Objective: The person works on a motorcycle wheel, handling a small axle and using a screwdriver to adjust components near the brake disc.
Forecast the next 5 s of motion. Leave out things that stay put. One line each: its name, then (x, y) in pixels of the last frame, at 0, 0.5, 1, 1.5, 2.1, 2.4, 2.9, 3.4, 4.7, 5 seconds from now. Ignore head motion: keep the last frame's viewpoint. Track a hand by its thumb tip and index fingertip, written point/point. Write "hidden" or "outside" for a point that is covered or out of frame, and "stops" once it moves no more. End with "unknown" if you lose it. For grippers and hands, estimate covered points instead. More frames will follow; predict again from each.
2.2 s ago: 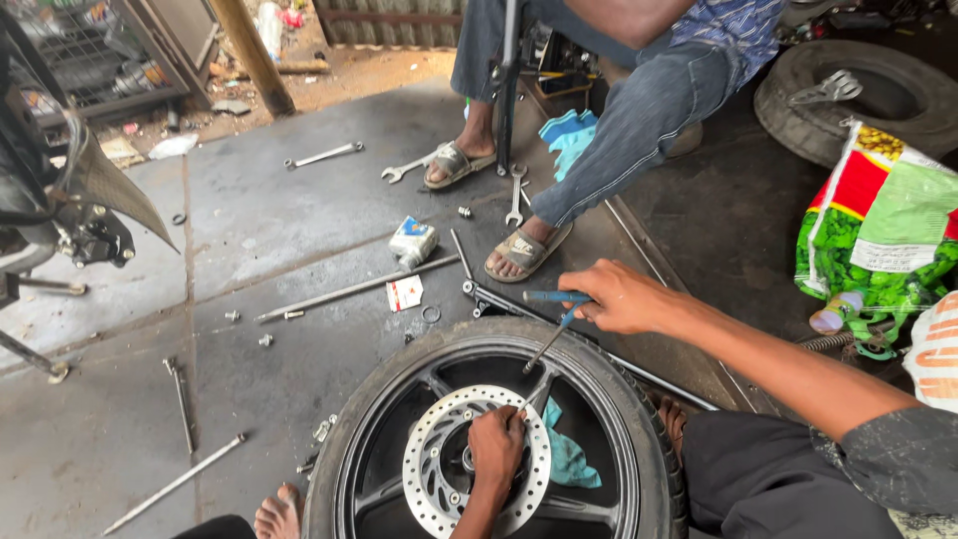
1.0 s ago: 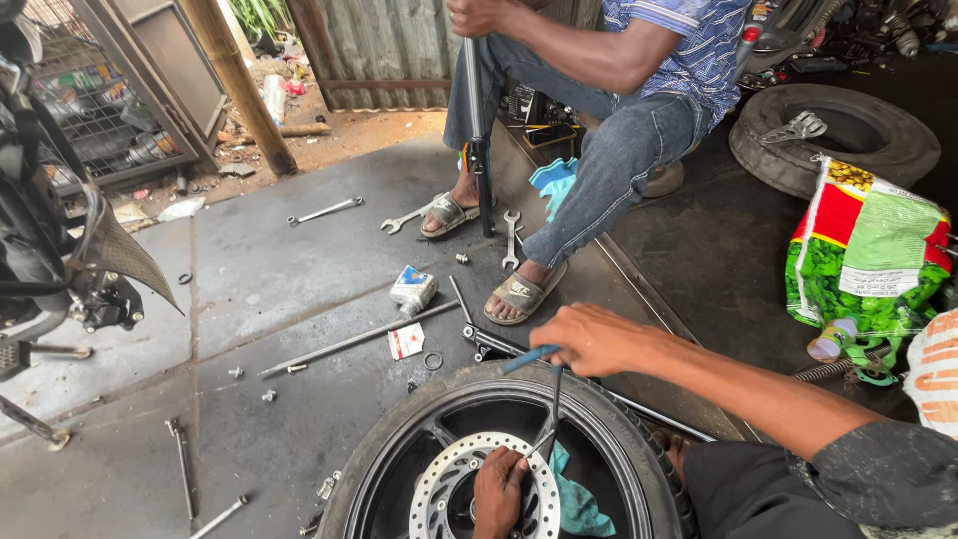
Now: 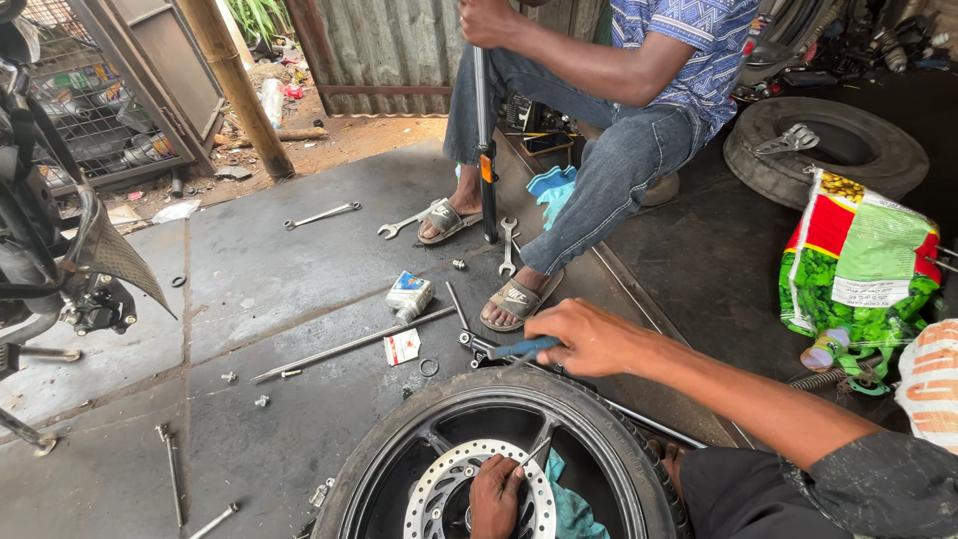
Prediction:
blue T-handle socket wrench: (533, 352) (546, 365) (557, 399) (552, 393) (543, 398) (544, 392) (547, 392) (530, 379) (565, 414) (527, 396)
metal Allen key: (533, 454) (529, 470) (537, 529) (533, 516) (549, 528) (551, 525) (532, 513) stops
left hand: (523, 468)/(518, 472) (527, 474)/(525, 467) outside outside outside outside outside/(516, 531) (523, 538)/(511, 533) outside/(523, 537) (529, 537)/(524, 531)
right hand: (541, 354)/(539, 343) (545, 366)/(540, 350) (561, 392)/(554, 377) (554, 391)/(547, 375) (545, 397)/(542, 382) (548, 392)/(544, 375) (547, 391)/(545, 374) (527, 380)/(526, 364) (546, 409)/(545, 400) (527, 407)/(522, 385)

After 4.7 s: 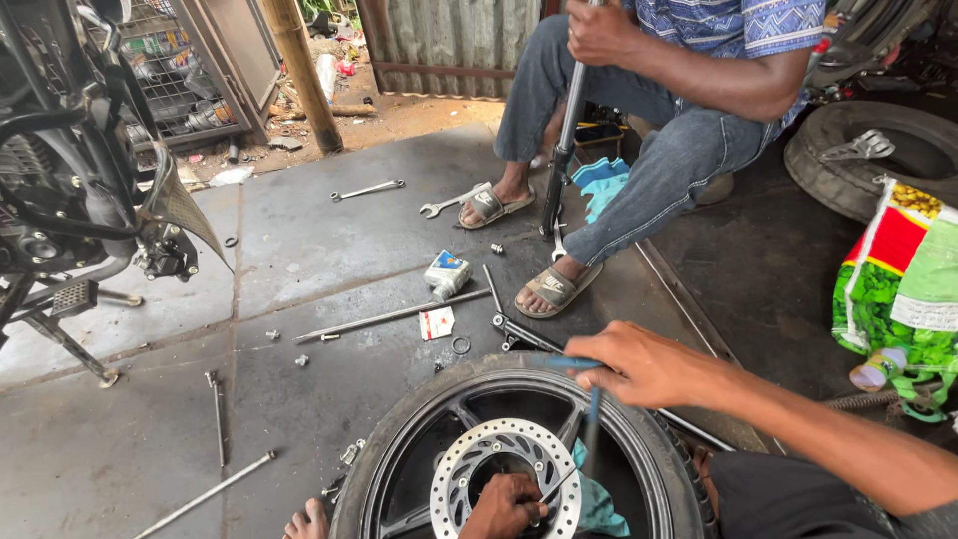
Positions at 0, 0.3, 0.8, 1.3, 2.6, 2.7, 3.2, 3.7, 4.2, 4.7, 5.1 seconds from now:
blue T-handle socket wrench: (594, 386) (559, 364) (585, 341) (603, 395) (572, 385) (568, 397) (550, 391) (539, 404) stops
metal Allen key: (555, 485) (550, 483) (561, 497) (568, 503) hidden hidden (505, 504) (502, 504) (503, 503) (510, 509) (520, 511)
left hand: (544, 510)/(536, 504) (541, 504)/(536, 498) (550, 520)/(543, 514) (558, 525)/(553, 518) (553, 500)/(547, 504) (532, 445)/(532, 462) (500, 527)/(492, 523) (494, 526)/(485, 519) (496, 530)/(488, 519) stops
right hand: (576, 380)/(575, 371) (559, 375)/(555, 353) (592, 340)/(555, 319) (605, 390)/(592, 386) (584, 385)/(574, 367) (583, 385)/(567, 370) (564, 393)/(551, 377) (552, 408)/(538, 395) (547, 414)/(533, 396) (551, 420)/(529, 400) (554, 404)/(532, 387)

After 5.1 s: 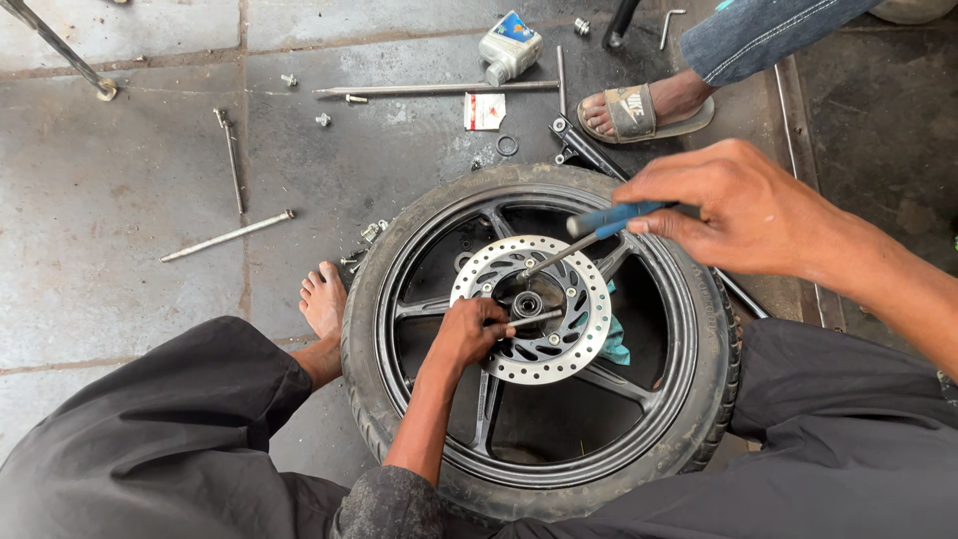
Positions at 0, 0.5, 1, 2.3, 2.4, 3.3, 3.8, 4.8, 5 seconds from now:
blue T-handle socket wrench: (608, 228) (624, 243) (613, 228) (548, 217) (538, 219) (538, 252) (556, 252) (596, 249) (610, 233)
left hand: (510, 331)/(506, 319) (511, 333)/(508, 320) (529, 339)/(515, 323) (507, 295)/(499, 284) (507, 293)/(498, 283) (521, 298)/(518, 282) (492, 289)/(491, 266) (515, 294)/(518, 287) (516, 297)/(517, 289)
right hand: (638, 228)/(614, 200) (639, 244)/(608, 214) (634, 224)/(605, 222) (566, 233)/(566, 216) (558, 228)/(563, 223) (498, 278)/(515, 285) (509, 284)/(562, 281) (530, 268)/(574, 265) (547, 248)/(587, 249)

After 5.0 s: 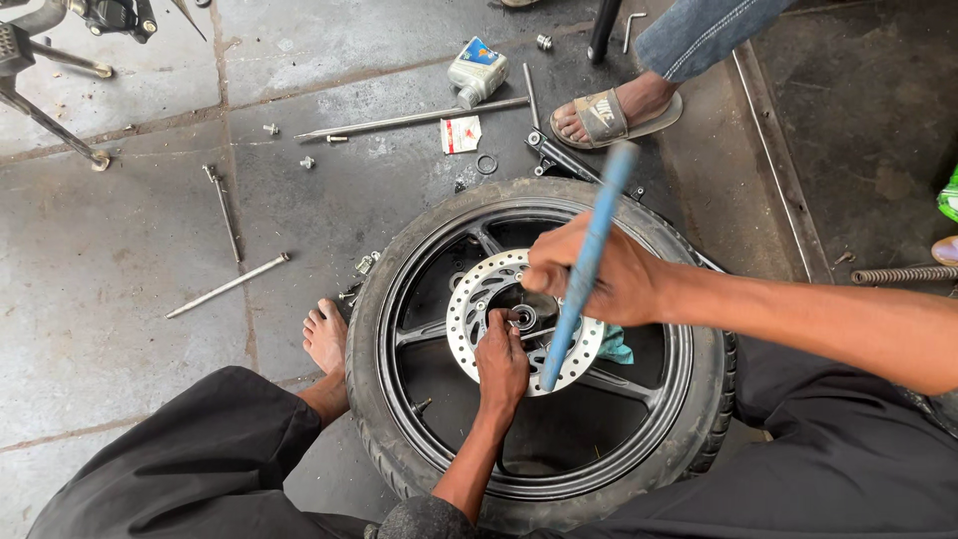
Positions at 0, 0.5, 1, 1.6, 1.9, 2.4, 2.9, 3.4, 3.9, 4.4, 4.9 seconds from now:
blue T-handle socket wrench: (585, 269) (583, 291) (551, 279) (622, 217) (620, 235) (636, 231) (635, 241) (635, 241) (626, 244) (612, 234) (634, 253)
metal Allen key: (537, 332) (538, 333) (544, 334) (560, 272) hidden hidden hidden (583, 325) (576, 325) (569, 325) (566, 328)
left hand: (514, 326)/(513, 318) (514, 325)/(514, 318) (515, 332)/(517, 339) (550, 298)/(551, 304) (548, 313)/(553, 318) (547, 319)/(551, 322) (556, 323)/(560, 318) (578, 333)/(579, 336) (581, 334)/(574, 335) (550, 341)/(555, 328) (547, 345)/(556, 330)
right hand: (523, 293)/(567, 285) (529, 314)/(566, 298) (506, 292)/(558, 296) (565, 218)/(603, 252) (554, 248)/(596, 262) (573, 243)/(622, 268) (571, 259)/(609, 275) (572, 255)/(623, 279) (572, 262)/(596, 266) (568, 238)/(594, 269) (599, 221)/(620, 250)

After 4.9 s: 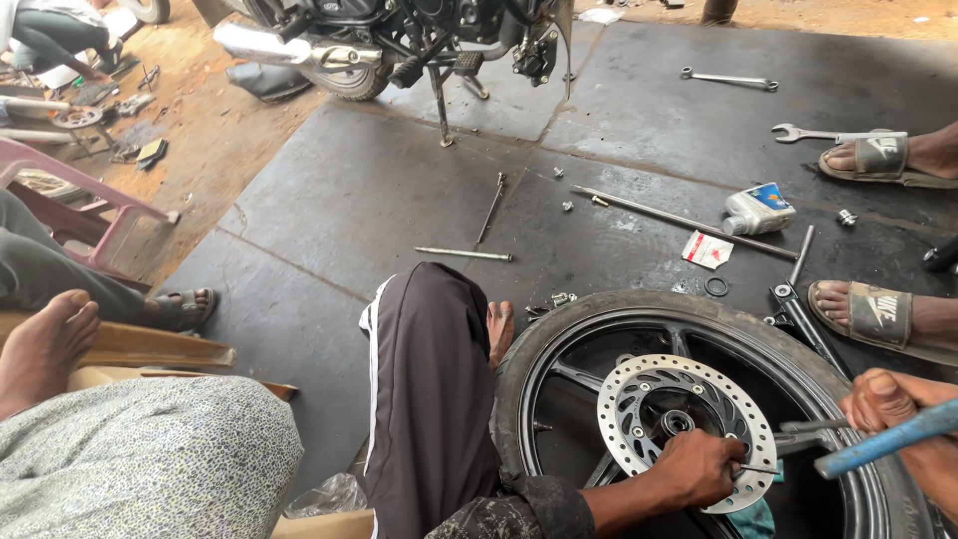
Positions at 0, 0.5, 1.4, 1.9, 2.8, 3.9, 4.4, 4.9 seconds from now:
blue T-handle socket wrench: (898, 436) (949, 431) (943, 431) outside outside outside outside outside
metal Allen key: (756, 469) (770, 476) (772, 481) (785, 485) (762, 483) (787, 420) (795, 432) (803, 445)
left hand: (725, 468)/(741, 464) (753, 483)/(752, 479) (757, 477)/(757, 477) (759, 482)/(763, 482) (763, 493)/(751, 496) (761, 428)/(776, 411) (804, 429)/(812, 417) (794, 431)/(796, 373)
right hand: (871, 381)/(879, 424) (895, 385)/(908, 429) (900, 382)/(919, 441) (948, 379)/(951, 443) (942, 380)/(956, 428) outside (807, 453)/(800, 402) (810, 442)/(799, 398)

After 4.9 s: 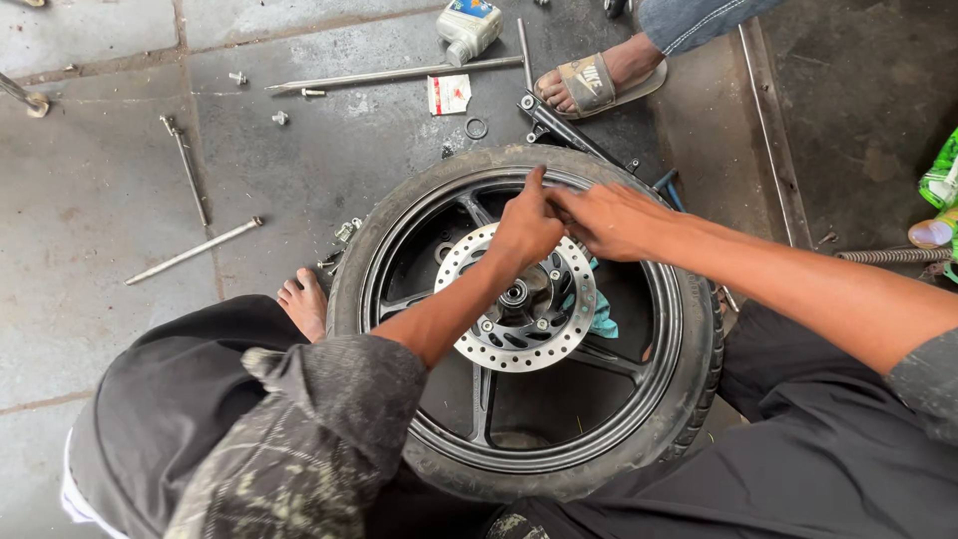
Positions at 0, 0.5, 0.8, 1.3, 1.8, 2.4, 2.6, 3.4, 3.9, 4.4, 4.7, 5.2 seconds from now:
metal Allen key: (567, 233) (576, 239) (577, 241) (566, 254) (563, 259) (554, 222) (554, 220) (560, 255) (551, 245) (566, 247) (553, 244) (552, 241)
left hand: (557, 225)/(537, 171) (474, 237)/(475, 200) (459, 217)/(465, 185) (495, 230)/(507, 198) (494, 236)/(504, 203) (495, 239)/(506, 203) (497, 240)/(505, 208) (466, 192)/(471, 153) (407, 172)/(414, 129) (391, 148)/(387, 105) (318, 160)/(312, 119) (303, 174)/(294, 134)
right hand: (571, 233)/(548, 199) (584, 252)/(569, 248) (592, 242)/(581, 234) (579, 256)/(566, 250) (580, 258)/(562, 255) (567, 258)/(548, 254) (565, 269)/(559, 263) (566, 273)/(567, 243) (555, 264)/(553, 230) (562, 264)/(563, 239) (557, 269)/(554, 249) (550, 262)/(553, 248)

